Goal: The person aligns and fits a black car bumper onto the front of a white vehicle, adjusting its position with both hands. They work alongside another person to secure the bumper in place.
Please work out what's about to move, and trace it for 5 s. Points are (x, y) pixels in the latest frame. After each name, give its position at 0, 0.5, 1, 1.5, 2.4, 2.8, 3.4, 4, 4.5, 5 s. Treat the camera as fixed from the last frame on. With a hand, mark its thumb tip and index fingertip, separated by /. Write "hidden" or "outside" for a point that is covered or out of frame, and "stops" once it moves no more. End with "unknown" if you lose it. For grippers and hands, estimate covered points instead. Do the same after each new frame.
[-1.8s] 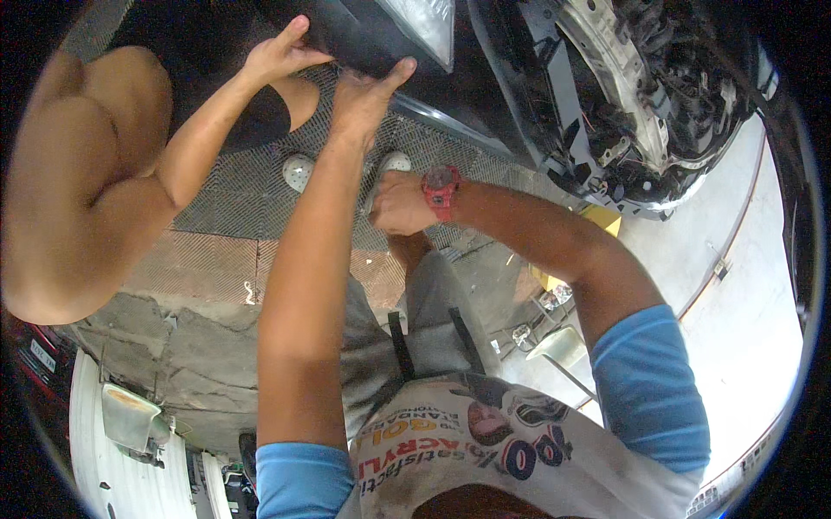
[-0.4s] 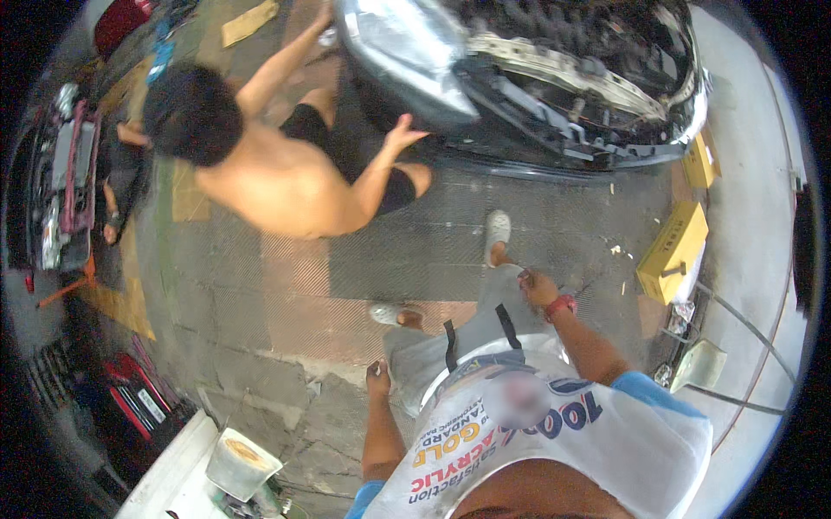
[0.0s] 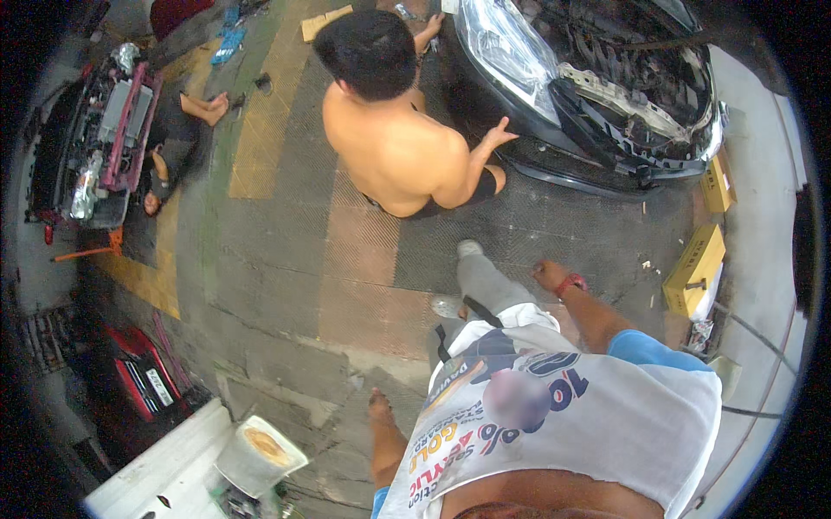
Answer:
black front car bumper: (578, 158) (578, 158) (578, 158) (578, 158) (578, 158) (460, 127) (492, 101) stops
left hand: (375, 385)/(379, 392) (287, 290)/(283, 291) (235, 260)/(245, 270) (216, 149)/(218, 157) (350, 36)/(358, 41) (418, 62)/(422, 65) (434, 35)/(444, 40) (437, 31)/(445, 34) (447, 28)/(452, 34) (449, 23)/(451, 19)
right hand: (531, 274)/(536, 269) (452, 272)/(460, 268) (387, 238)/(395, 238) (298, 119)/(306, 127) (461, 112)/(459, 123) (492, 123)/(501, 145) (495, 117)/(501, 146) (487, 101)/(496, 127) (469, 61)/(477, 84) (465, 59)/(474, 78)

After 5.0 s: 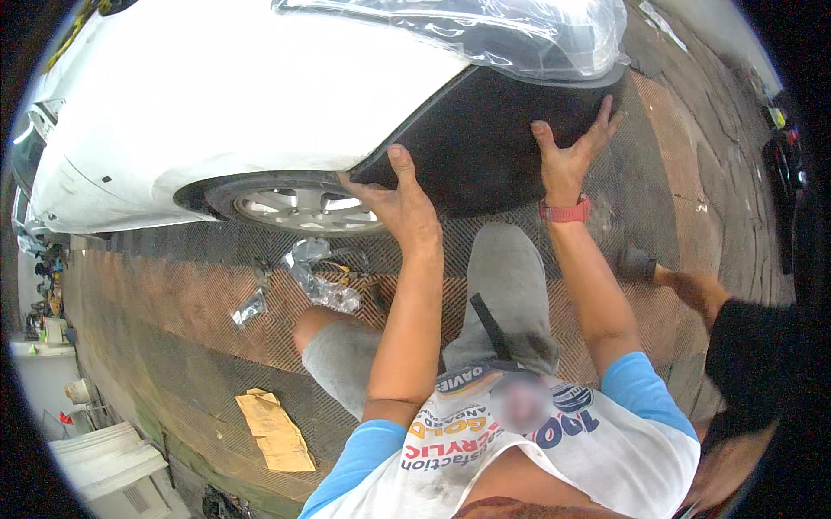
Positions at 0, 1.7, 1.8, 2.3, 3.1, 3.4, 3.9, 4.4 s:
black front car bumper: (487, 136) (505, 139) (535, 131) (559, 125) (492, 146) (491, 138) (525, 128) (579, 103)
left hand: (401, 148)/(342, 168) (399, 127)/(348, 129) (401, 132)/(348, 133) (407, 136)/(356, 130) (386, 135)/(347, 131) (398, 136)/(357, 136) (333, 154)/(323, 142) (293, 193)/(293, 172)
right hand: (524, 124)/(609, 102) (392, 154)/(419, 35) (377, 149)/(390, 39) (330, 183)/(292, 94) (531, 108)/(616, 84) (559, 108)/(612, 87) (743, 176)/(733, 175) (612, 47)/(610, 55)

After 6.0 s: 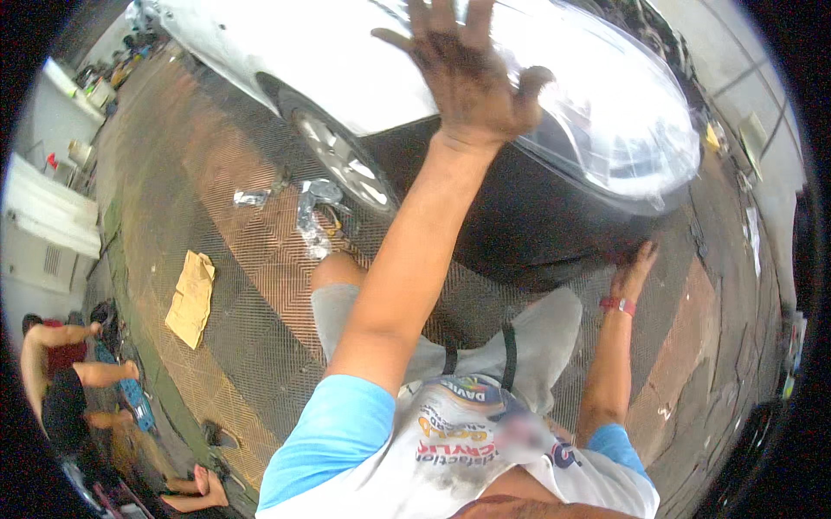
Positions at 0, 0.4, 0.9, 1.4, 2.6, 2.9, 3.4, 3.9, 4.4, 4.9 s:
black front car bumper: (545, 227) (508, 204) (518, 210) (519, 269) (580, 160) stops
left hand: (487, 58)/(405, 4) (349, 112)/(294, 110) (295, 112)/(263, 107) (439, 79)/(392, 44) outside outside (666, 478)/(645, 464) (733, 343)/(714, 337) (716, 341)/(694, 346) (755, 242)/(734, 261)
right hand: (643, 236)/(649, 234) (648, 239)/(651, 233) (646, 240)/(652, 234) (631, 248)/(642, 249) outside outside (696, 498)/(693, 494) (721, 461)/(711, 467) (763, 340)/(757, 343) (767, 249)/(763, 249)

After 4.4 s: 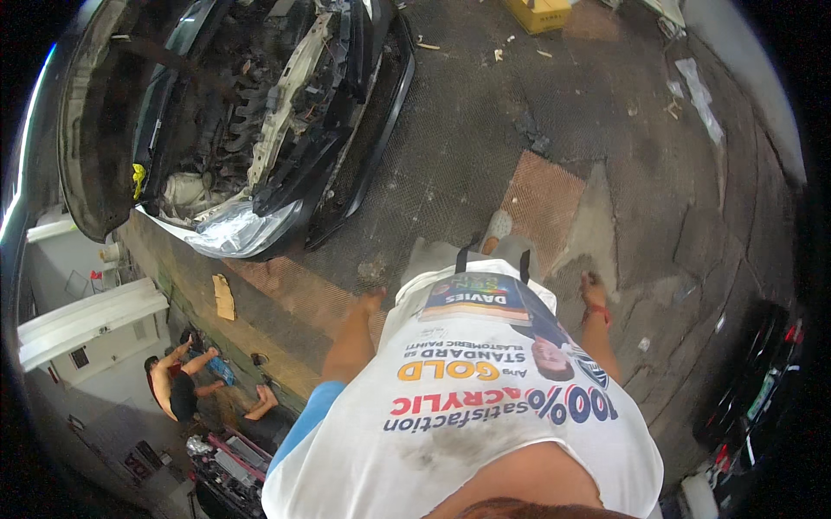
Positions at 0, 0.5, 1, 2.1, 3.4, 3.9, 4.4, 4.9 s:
left hand: (390, 279)/(383, 278) (360, 223)/(359, 234) (306, 133)/(309, 142) (325, 125)/(332, 129) (327, 129)/(334, 135) (330, 124)/(338, 130) (331, 129)/(337, 137) (327, 134)/(334, 138)
right hand: (587, 272)/(595, 271) (589, 151)/(598, 148) (536, 221)/(549, 216) (488, 147)/(504, 148) (476, 150)/(494, 148) (376, 127)/(386, 115) (346, 129)/(345, 110) (462, 117)/(479, 108)

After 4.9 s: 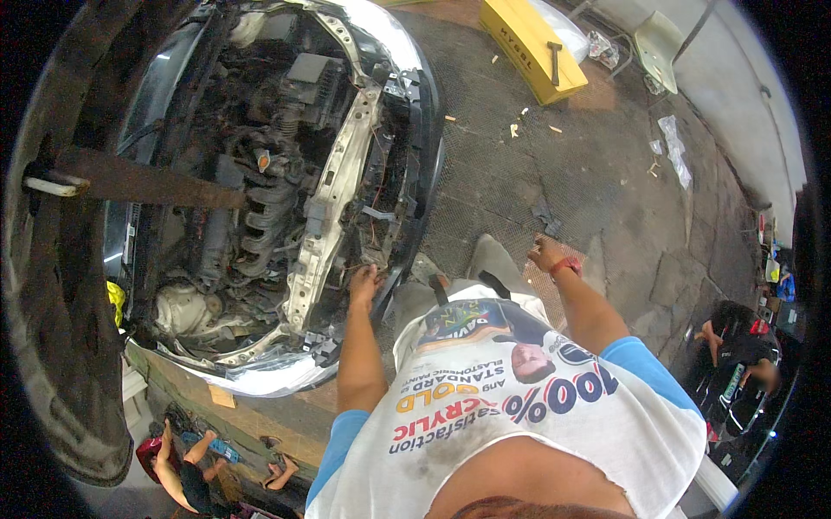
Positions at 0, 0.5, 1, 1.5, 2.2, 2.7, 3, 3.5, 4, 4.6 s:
black front car bumper: (415, 201) (415, 201) (415, 201) (409, 196) (417, 171) (423, 157) (421, 162) (472, 90) stops
left hand: (373, 265)/(376, 266) (361, 309)/(364, 312) (412, 156)/(392, 160) (407, 102)/(376, 96) (407, 91)/(382, 89) (419, 94)/(381, 86) (410, 103)/(372, 93) (474, 173)/(458, 154) (480, 159)/(475, 165) (573, 104)/(559, 106)
right hand: (527, 254)/(537, 239) (511, 193)/(519, 190) (425, 95)/(429, 97) (411, 97)/(419, 98) (413, 94)/(421, 97) (415, 94)/(423, 95) (447, 111)/(450, 110) (628, 269)/(631, 276) (604, 235)/(604, 241) (669, 129)/(669, 136)

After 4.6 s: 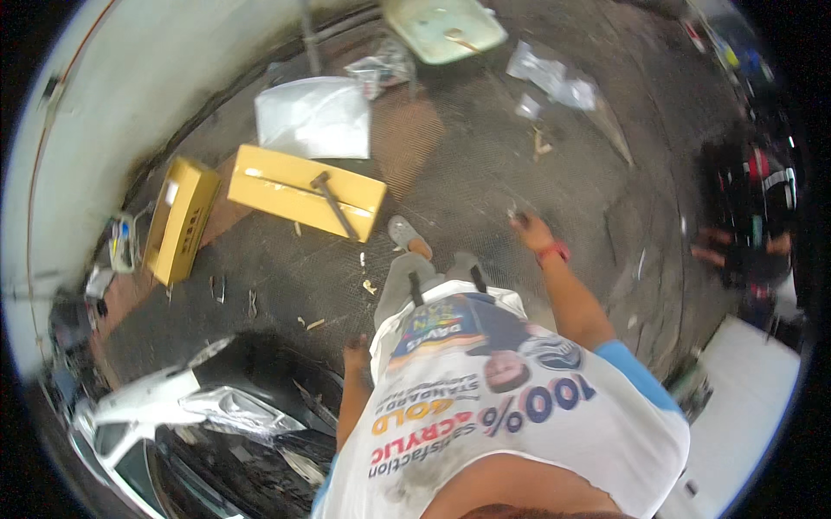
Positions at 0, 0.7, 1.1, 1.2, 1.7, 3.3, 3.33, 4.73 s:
black front car bumper: (292, 383) (292, 383) (292, 383) (292, 383) (292, 383) (329, 442) (327, 441) (349, 438)
small dark fastener: hidden hidden (457, 30) (443, 31) hidden (304, 340) (312, 335) (271, 408)
left hand: (366, 339)/(359, 338) (436, 256)/(426, 267) (497, 302)/(491, 311) (481, 284)/(474, 298) (533, 285)/(527, 295) (293, 442)/(287, 448) (288, 441)/(281, 446) (281, 429)/(268, 431)
right hand: (515, 221)/(524, 212) (501, 63)/(502, 61) (455, 41)/(453, 33) (447, 44)/(439, 35) (451, 85)/(451, 84) (306, 343)/(302, 337) (313, 338)/(310, 332) (273, 410)/(268, 405)

